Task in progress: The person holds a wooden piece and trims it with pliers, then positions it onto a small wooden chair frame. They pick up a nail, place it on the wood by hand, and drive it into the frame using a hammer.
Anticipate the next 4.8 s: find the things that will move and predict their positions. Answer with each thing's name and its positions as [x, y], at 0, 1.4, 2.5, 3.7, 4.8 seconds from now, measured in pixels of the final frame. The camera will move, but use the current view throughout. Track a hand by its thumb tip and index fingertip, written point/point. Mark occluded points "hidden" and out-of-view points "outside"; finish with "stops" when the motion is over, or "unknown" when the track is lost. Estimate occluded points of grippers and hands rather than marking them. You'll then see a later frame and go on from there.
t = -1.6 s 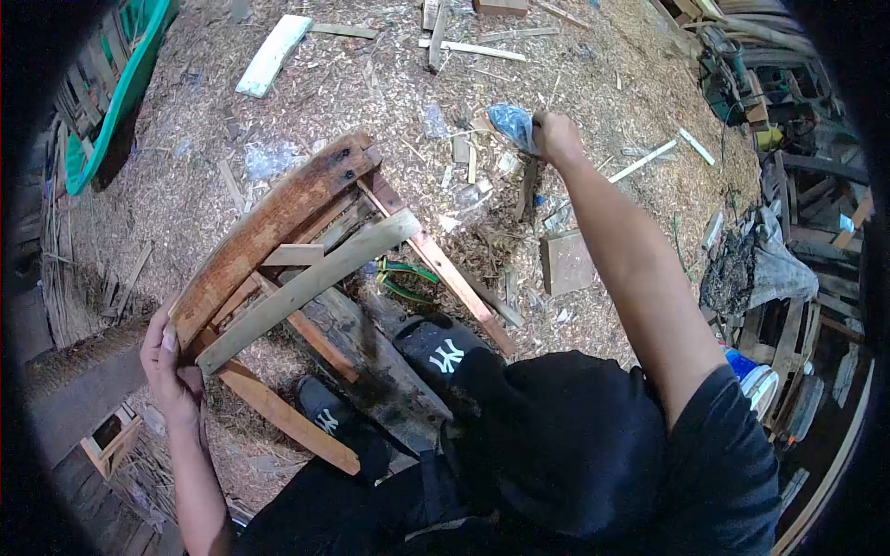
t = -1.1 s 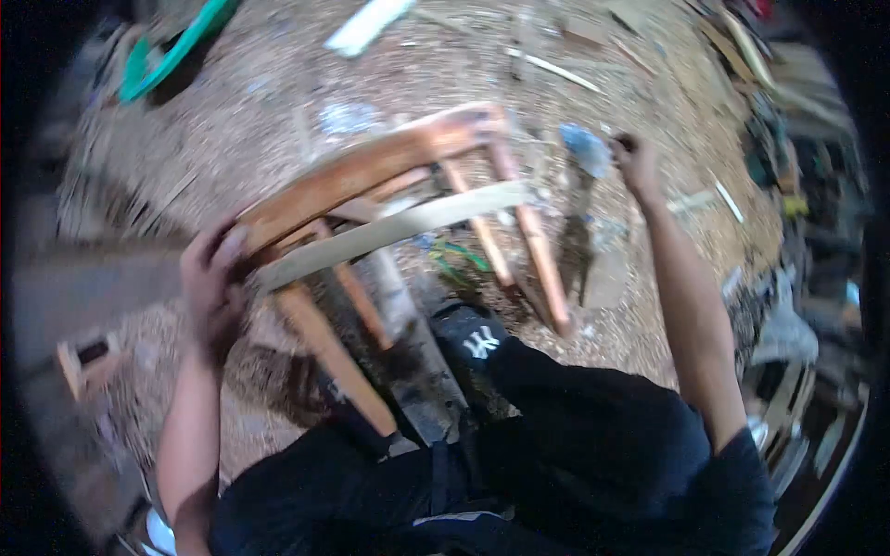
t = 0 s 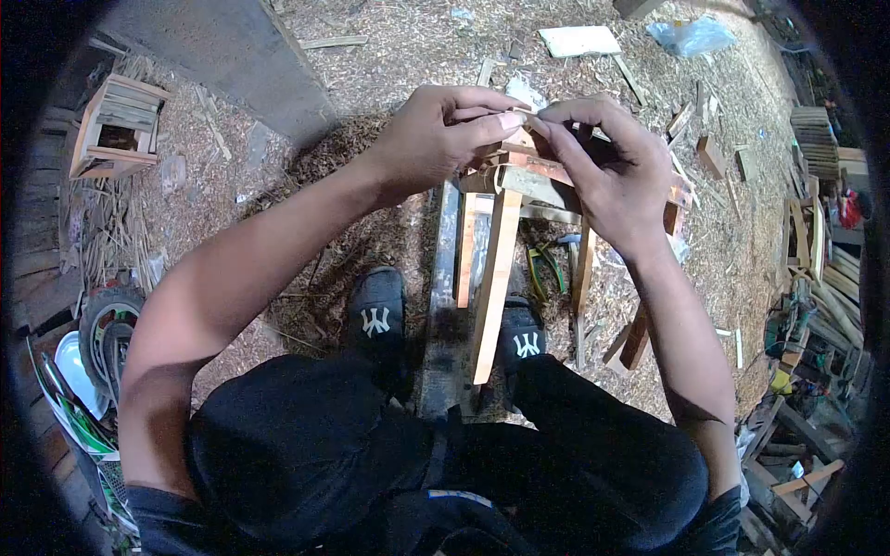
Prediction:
small wooden chair frame: [563, 215] [561, 214] [570, 216] [577, 219] [587, 253]
small metal nail: [527, 115] [514, 113] [513, 121] [521, 127] [520, 136]
left hand: [516, 127]/[522, 118] [504, 122]/[510, 114] [497, 143]/[508, 114] [510, 141]/[515, 125] [516, 145]/[506, 144]
right hand: [548, 130]/[550, 113] [536, 128]/[543, 125] [537, 135]/[546, 131] [532, 141]/[554, 143] [679, 309]/[663, 313]

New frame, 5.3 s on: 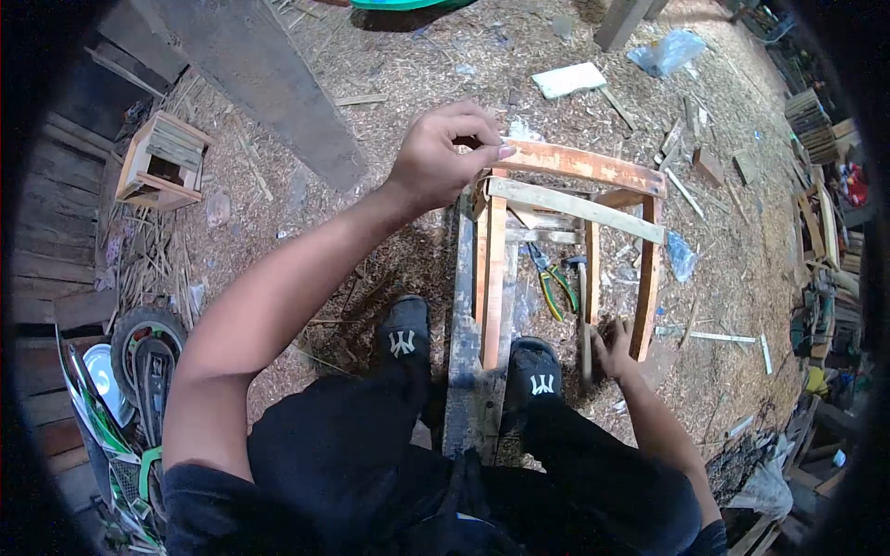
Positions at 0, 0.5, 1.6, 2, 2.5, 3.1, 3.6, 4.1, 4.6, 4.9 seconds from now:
hammer with wooden handle: [584, 313] [609, 297] [582, 164] [586, 158] [606, 142] [584, 167] [580, 162] [597, 146] [574, 164] [572, 167]
left hand: [505, 152]/[495, 152] [509, 155]/[497, 157] [504, 159]/[496, 157] [503, 159]/[492, 158] [505, 162]/[494, 161] [508, 170]/[498, 154] stops
right hand: [596, 335]/[615, 324] [609, 335]/[610, 331] [656, 242]/[638, 192] [661, 239]/[649, 188] [663, 235]/[656, 185] [650, 246]/[635, 196] [659, 243]/[641, 192] [664, 235]/[651, 180] [660, 245]/[637, 193] [660, 246]/[636, 196]

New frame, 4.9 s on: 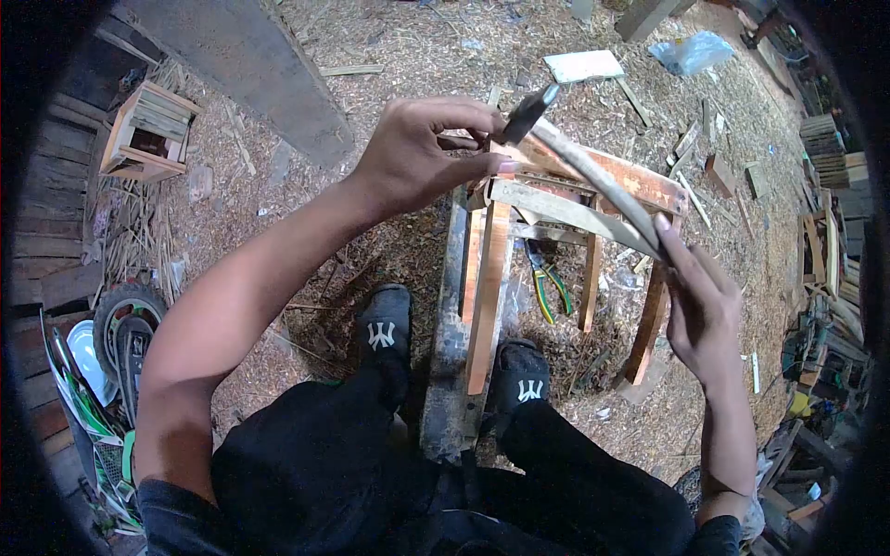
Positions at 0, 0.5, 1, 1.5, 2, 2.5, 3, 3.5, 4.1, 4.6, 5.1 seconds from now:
hammer with wooden handle: [592, 172] [597, 169] [659, 146] [612, 169] [590, 180] [667, 147] [650, 153] [591, 190] [598, 183] [642, 154] [690, 151]
right hand: [677, 273]/[662, 216] [676, 282]/[663, 225] [692, 265]/[700, 212] [687, 277]/[671, 223] [674, 283]/[657, 225] [697, 272]/[708, 216] [694, 275]/[698, 218] [674, 293]/[657, 238] [672, 284]/[659, 226] [690, 276]/[685, 216] [683, 286]/[679, 229]

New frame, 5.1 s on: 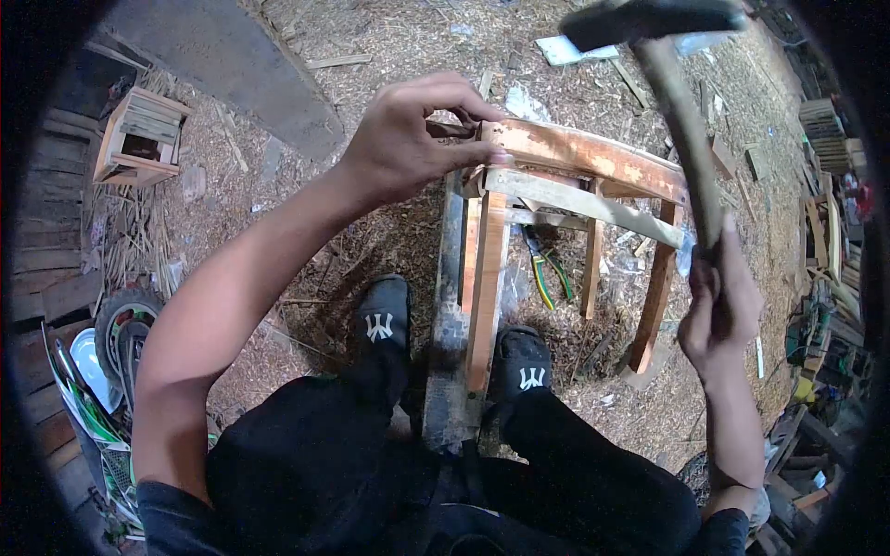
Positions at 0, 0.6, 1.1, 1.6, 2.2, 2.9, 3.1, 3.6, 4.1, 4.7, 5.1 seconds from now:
small wooden chair frame: [569, 220] [570, 221] [570, 221] [572, 222] [573, 224] [572, 223] [575, 223] [575, 226] [574, 225] [585, 233] [581, 231]
hammer with wooden handle: [688, 128] [630, 139] [701, 132] [641, 137] [663, 141] [630, 141] [596, 168] [596, 170] [611, 161] [730, 158] [713, 171]
left hand: [511, 161]/[492, 130] [497, 157]/[495, 124] [507, 159]/[497, 129] [512, 158]/[499, 126] [513, 161]/[502, 127] [513, 161]/[502, 124] [507, 161]/[500, 123] [506, 156]/[503, 123] [502, 154]/[499, 121] [521, 170]/[528, 131] [514, 170]/[527, 127]
right hand: [685, 269]/[680, 210] [694, 261]/[687, 211] [706, 263]/[725, 206] [693, 267]/[696, 208] [702, 266]/[722, 205] [693, 268]/[694, 205] [686, 271]/[671, 211] [682, 277]/[664, 212] [681, 266]/[663, 212] [710, 227]/[715, 223] [701, 226]/[694, 231]

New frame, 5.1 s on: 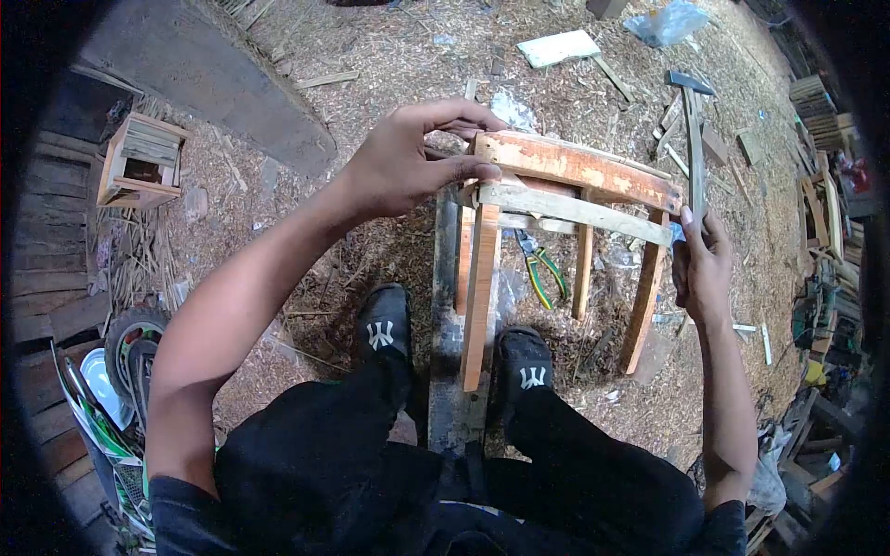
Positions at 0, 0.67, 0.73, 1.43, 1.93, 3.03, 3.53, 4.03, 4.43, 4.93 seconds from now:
small wooden chair frame: [562, 227] [554, 220] [553, 220] [535, 208] [528, 209] stops
left hand: [487, 173]/[498, 130] [482, 137]/[496, 124] [477, 135]/[493, 120] [430, 105]/[459, 106] [439, 119]/[445, 108] [441, 109]/[448, 105] [487, 119]/[479, 116] [516, 116]/[494, 107] [531, 122]/[502, 117] [555, 145]/[521, 141]
right hand: [686, 212]/[680, 218] [675, 194]/[662, 195] [676, 192]/[663, 192] [653, 182]/[641, 198] [649, 178]/[633, 191] [652, 177]/[642, 182] [661, 175]/[637, 197] [646, 183]/[635, 196] [652, 180]/[646, 200] [651, 184]/[644, 205]

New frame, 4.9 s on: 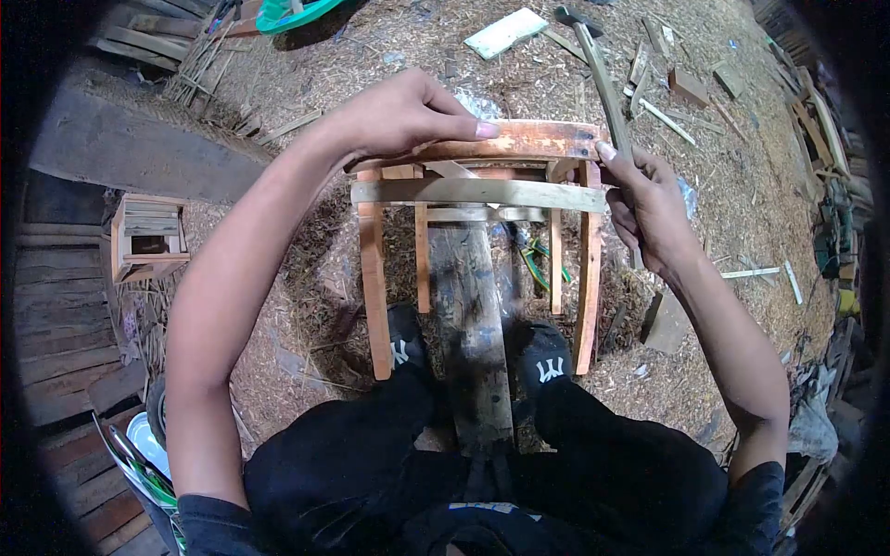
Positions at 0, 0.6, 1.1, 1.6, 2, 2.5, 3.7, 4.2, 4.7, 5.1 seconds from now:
small wooden chair frame: [478, 211] [474, 210] [475, 207] [475, 206] [485, 215] [497, 208] [491, 202] [422, 220] [367, 234] [374, 231]
hammer with wooden handle: [609, 106] [602, 107] [599, 103] [599, 105] [635, 130] [622, 235] [615, 248] stops
left hand: [487, 139]/[461, 143] [480, 125]/[423, 154] [482, 133]/[448, 146] [481, 134]/[454, 140] [483, 136]/[438, 154] [477, 120]/[429, 145] [476, 137]/[453, 141] [412, 143]/[364, 168] [351, 158]/[325, 189] [360, 160]/[329, 190]
right hand: [604, 148]/[604, 171] [600, 154]/[597, 171] [602, 146]/[594, 166] [633, 129]/[600, 170] [649, 153]/[638, 179] [632, 255]/[627, 267] [680, 200]/[684, 199] [686, 204]/[691, 206] [696, 184]/[699, 182] [613, 143]/[609, 156]

